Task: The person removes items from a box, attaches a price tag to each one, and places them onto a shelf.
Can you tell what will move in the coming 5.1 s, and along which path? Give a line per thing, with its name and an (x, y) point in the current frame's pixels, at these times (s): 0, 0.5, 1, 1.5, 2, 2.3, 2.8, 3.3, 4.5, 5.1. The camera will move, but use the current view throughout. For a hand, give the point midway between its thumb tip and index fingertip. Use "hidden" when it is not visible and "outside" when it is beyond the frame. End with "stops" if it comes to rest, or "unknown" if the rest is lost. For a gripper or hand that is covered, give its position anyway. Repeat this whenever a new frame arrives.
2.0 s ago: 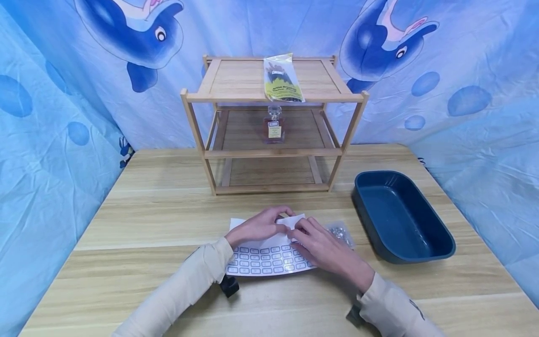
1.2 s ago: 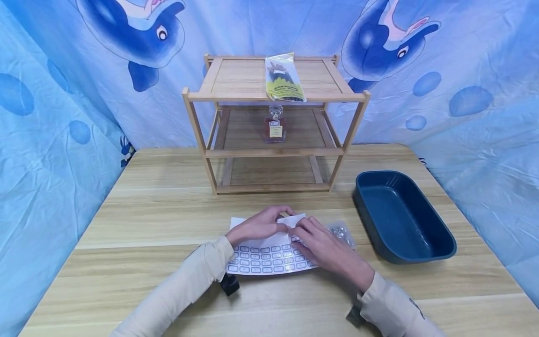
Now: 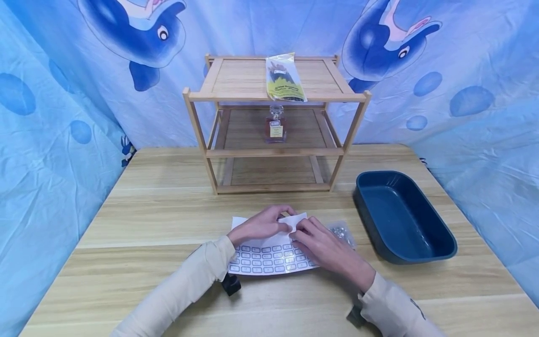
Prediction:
right hand: (287, 244) (288, 244) (288, 244) (289, 246) (291, 245) (291, 244) (292, 244) (292, 239) (299, 233) (300, 232)

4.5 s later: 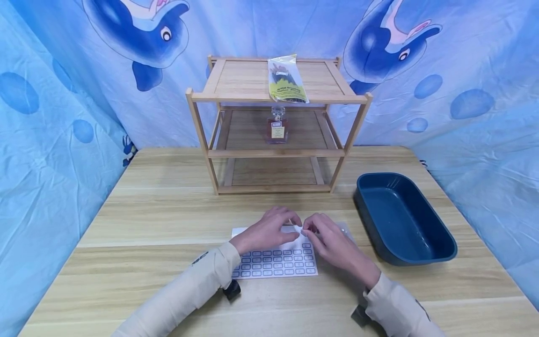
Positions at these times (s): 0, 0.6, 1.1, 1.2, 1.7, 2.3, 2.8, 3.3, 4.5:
small white price label: (299, 229) (302, 232) (303, 221) (304, 217) (307, 216) (311, 215) (313, 218) (318, 223) (331, 228)
left hand: (295, 233) (296, 235) (294, 223) (295, 220) (299, 218) (302, 218) (304, 221) (309, 227) (323, 233)
right hand: (300, 234) (300, 233) (303, 224) (305, 224) (310, 222) (312, 221) (315, 223) (322, 226) (335, 230)

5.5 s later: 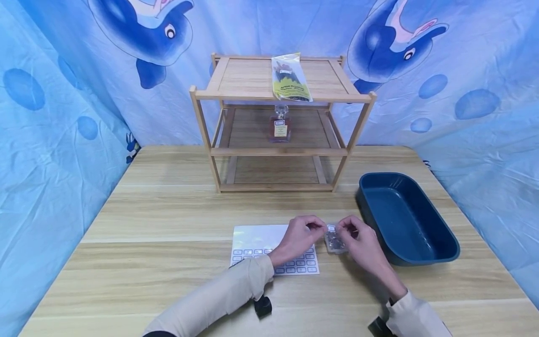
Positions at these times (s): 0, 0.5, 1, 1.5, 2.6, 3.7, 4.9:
left hand: (323, 231) (327, 232) (326, 238) (327, 241) (323, 241) (329, 235) (325, 236)

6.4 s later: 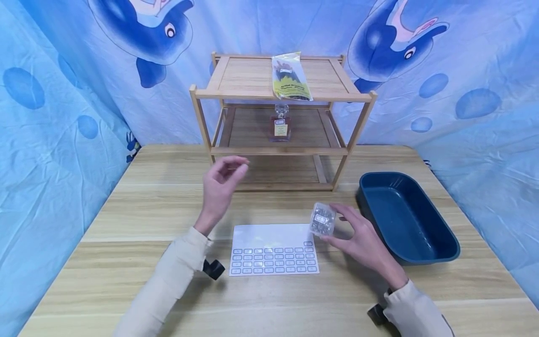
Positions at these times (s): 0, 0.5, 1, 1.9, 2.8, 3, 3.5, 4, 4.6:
small white price label: (322, 219) (319, 216) (317, 214) (316, 211) (298, 190) (295, 185) (290, 177) (284, 172) (280, 170)
small clear plastic box of metal pins: (323, 220) (320, 217) (318, 214) (317, 211) (299, 191) (295, 186) (291, 178) (285, 174) (281, 172)
left hand: (241, 165) (197, 148) (199, 145) (204, 147) stops
right hand: (323, 223) (321, 220) (318, 217) (316, 214) (299, 191) (295, 186) (290, 179) (284, 172) (280, 169)

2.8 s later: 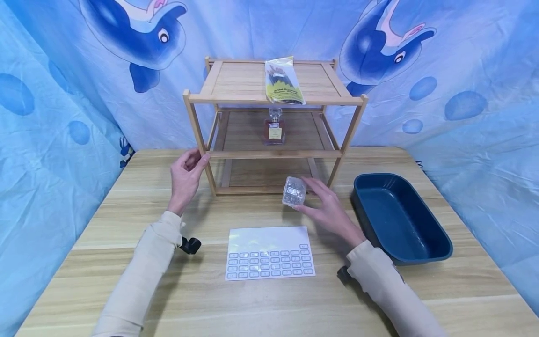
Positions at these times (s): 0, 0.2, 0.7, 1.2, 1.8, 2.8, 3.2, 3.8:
small white price label: (293, 192) (289, 188) (285, 180) (279, 175) (274, 173) stops
small clear plastic box of metal pins: (294, 193) (290, 189) (286, 181) (280, 177) (276, 175) stops
right hand: (294, 193) (289, 188) (285, 181) (279, 174) (275, 171) stops

